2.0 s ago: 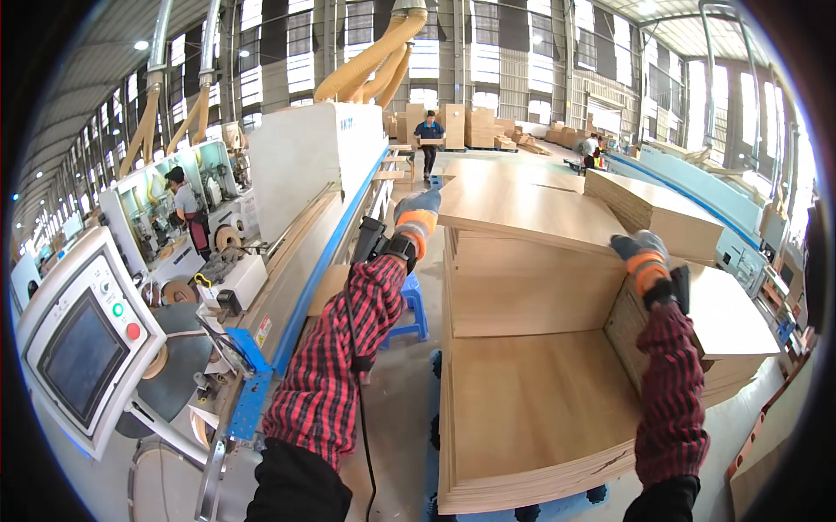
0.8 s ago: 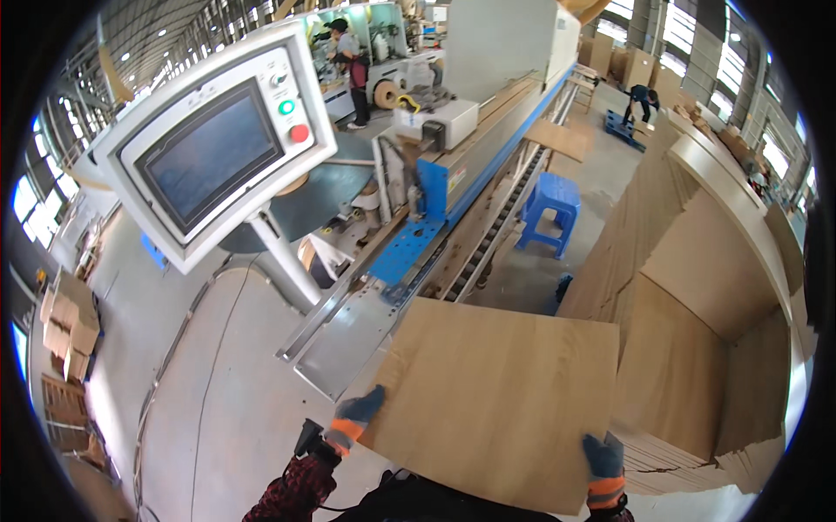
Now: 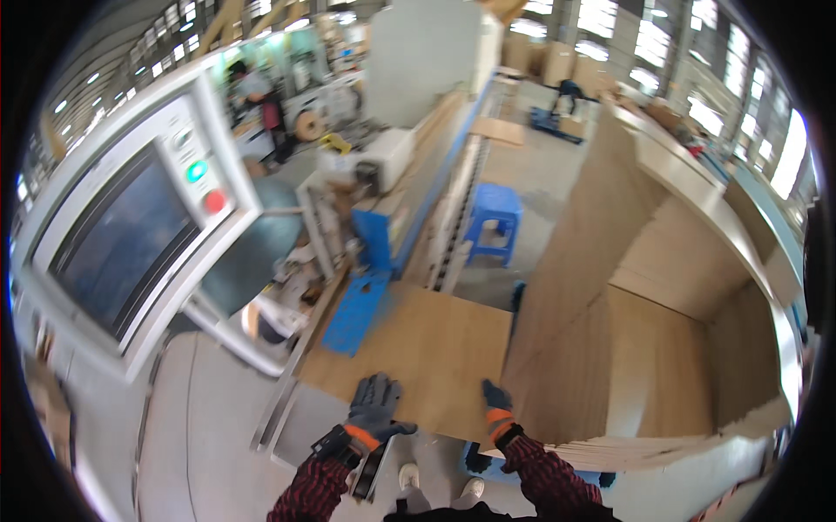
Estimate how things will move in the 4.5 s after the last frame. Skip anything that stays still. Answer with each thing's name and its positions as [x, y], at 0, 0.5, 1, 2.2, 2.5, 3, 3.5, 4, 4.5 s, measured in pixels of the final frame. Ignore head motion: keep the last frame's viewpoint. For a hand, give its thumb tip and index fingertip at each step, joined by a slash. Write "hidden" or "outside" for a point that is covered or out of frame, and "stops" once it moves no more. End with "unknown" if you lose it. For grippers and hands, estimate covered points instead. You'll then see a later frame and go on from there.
light wood panel: [415, 355] [438, 295] [513, 131] stops
light wood panel: hidden [714, 202] [706, 207] [395, 438] [395, 389] [446, 318] [608, 147] stops
light wood panel: [787, 351] [787, 351] [787, 351] [787, 351] [787, 351] [787, 351] [787, 351] [760, 337] [769, 396]
left hand: [412, 428]/[393, 386] [430, 348]/[411, 310] [601, 211]/[594, 218] [326, 488]/[315, 480] [389, 456]/[367, 432] [417, 375]/[393, 346] [514, 326]/[503, 312] [759, 345]/[746, 354] [748, 414]/[757, 396]
right hand: [483, 383]/[479, 385] [610, 325]/[622, 308] [749, 304]/[761, 289] [486, 473]/[482, 469] [477, 427]/[474, 426] [488, 351]/[489, 351] unknown

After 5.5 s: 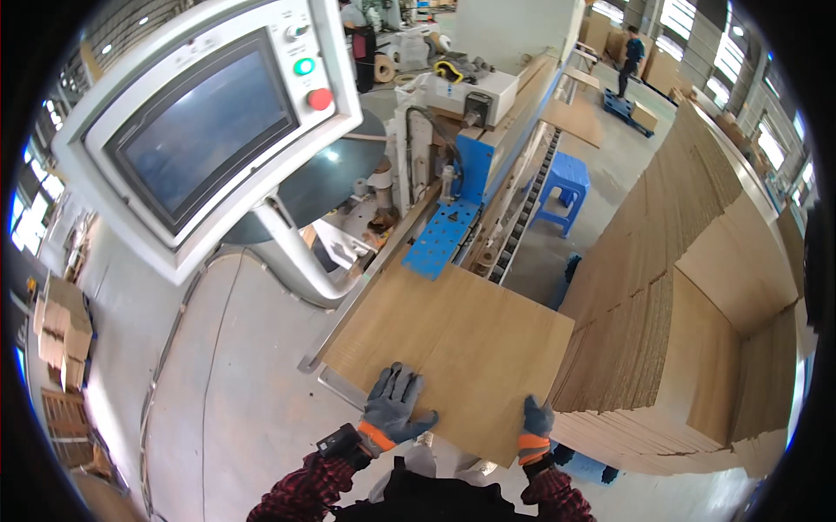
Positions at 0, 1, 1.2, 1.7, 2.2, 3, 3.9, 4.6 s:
light wood panel: [447, 352] [585, 107] stops
light wood panel: hidden hidden hidden hidden [781, 413] [469, 373] [518, 255] [609, 108]
left hand: [431, 410]/[417, 379] [631, 390]/[641, 362] [717, 431]/[725, 407] unknown

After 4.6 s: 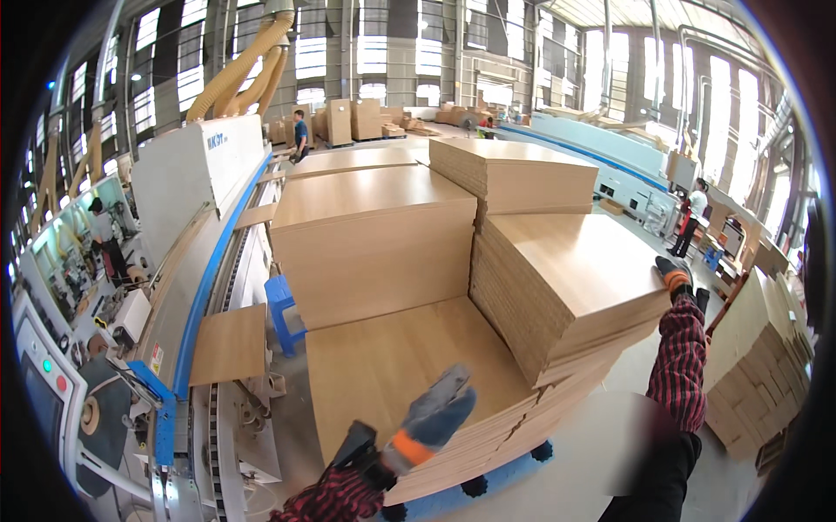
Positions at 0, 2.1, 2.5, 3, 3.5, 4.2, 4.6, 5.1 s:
light wood panel: [577, 254] [326, 404] [314, 412] [262, 448] hidden [121, 467] [179, 425] [159, 281]
light wood panel: hidden hidden hidden hidden [355, 391] [355, 391] [355, 391] [270, 464]
left hand: [458, 397]/[456, 373] [281, 434]/[288, 419] [273, 417]/[278, 402] [213, 481]/[219, 453] outside outside/[214, 517] [298, 462]/[311, 458] outside/[202, 514]
right hand: [661, 265]/[662, 261] [510, 409]/[517, 394] [522, 421]/[525, 417] [533, 415]/[522, 425] outside [303, 514]/[304, 508] [278, 454]/[280, 446] [333, 510]/[331, 497]

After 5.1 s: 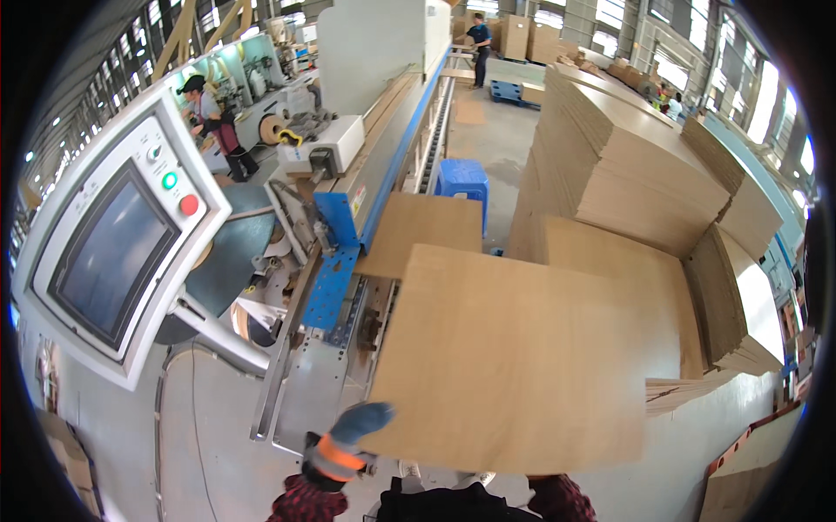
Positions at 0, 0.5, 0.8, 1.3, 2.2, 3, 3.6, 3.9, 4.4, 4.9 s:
light wood panel: [509, 359] [398, 420] [367, 401] [389, 341] [456, 134] stops
light wood panel: [634, 281] [634, 281] [634, 281] [634, 281] [610, 297] [426, 431] [379, 376] [394, 336] [412, 284] [460, 124]
left hand: [380, 431]/[386, 411] [300, 464]/[305, 459] [317, 449]/[309, 447] [542, 374]/[540, 352] [555, 342]/[543, 346] [308, 497]/[315, 479] [391, 434]/[368, 404] [397, 412]/[378, 367] [400, 344]/[382, 293] [492, 251]/[482, 237]
right hand: [512, 419]/[516, 404] [517, 445]/[505, 433] [459, 429]/[455, 418] [476, 390]/[475, 378] [471, 321]/[482, 304] [544, 459]/[527, 441] [456, 421]/[453, 408] [452, 382]/[451, 371] [494, 417]/[494, 402] [790, 357]/[787, 371]

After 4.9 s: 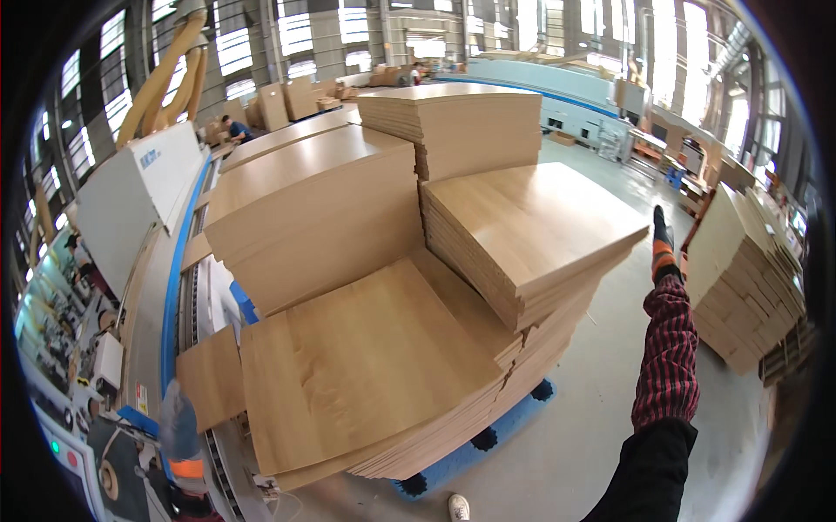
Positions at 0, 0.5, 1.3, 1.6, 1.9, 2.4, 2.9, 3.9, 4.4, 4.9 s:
light wood panel: [538, 215] [540, 223] [398, 357] [324, 350] [323, 349] [300, 373] outside [223, 509] [210, 440] [157, 338]
left hand: [195, 407]/[193, 394] [485, 251]/[493, 265] [262, 407]/[258, 392] [262, 414]/[241, 395] [257, 405]/[251, 386] [238, 432]/[232, 411] outside outside [260, 460]/[240, 433] [251, 451]/[246, 437]
right hand: [655, 206]/[665, 215] [648, 224]/[641, 232] [606, 338]/[585, 333] [495, 350]/[492, 334] [500, 323]/[515, 305] [459, 332]/[491, 335] [429, 472]/[420, 466] [304, 496]/[300, 488] [271, 448]/[269, 443] [412, 420]/[427, 393]

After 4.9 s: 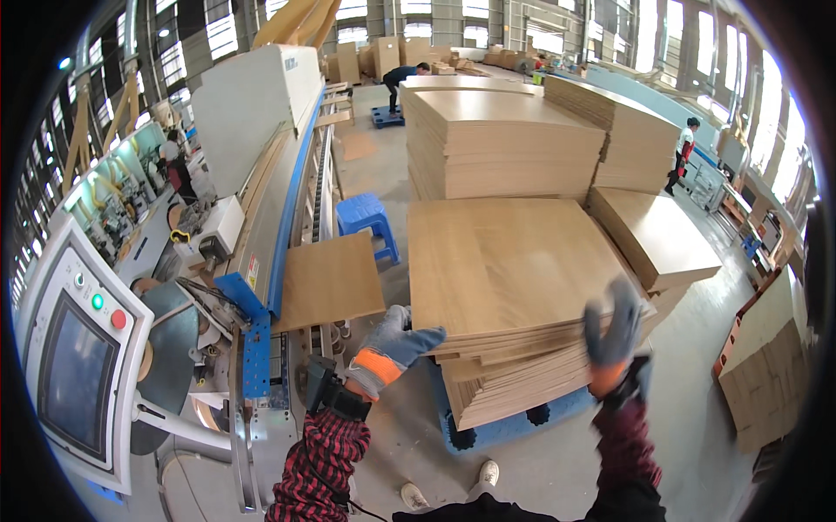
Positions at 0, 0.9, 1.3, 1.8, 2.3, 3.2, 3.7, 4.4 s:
light wood panel: [512, 264] [512, 293] [387, 461] [268, 472] [305, 364] [302, 266] stops
light wood panel: hidden hidden [490, 277] [490, 277] [490, 277] [470, 330] [365, 470] [304, 430]
left hand: [441, 332]/[420, 323] [463, 395]/[442, 395] [326, 508]/[331, 509] [308, 503]/[286, 494] [405, 431]/[388, 406] [348, 424]/[357, 403] outside [338, 482]/[332, 479]
right hand: [588, 328]/[607, 307] [646, 278]/[641, 289] [582, 434]/[571, 422] [427, 487]/[425, 480] [397, 400]/[395, 396] [575, 406]/[541, 418] [499, 457]/[489, 449] [415, 433]/[410, 430]

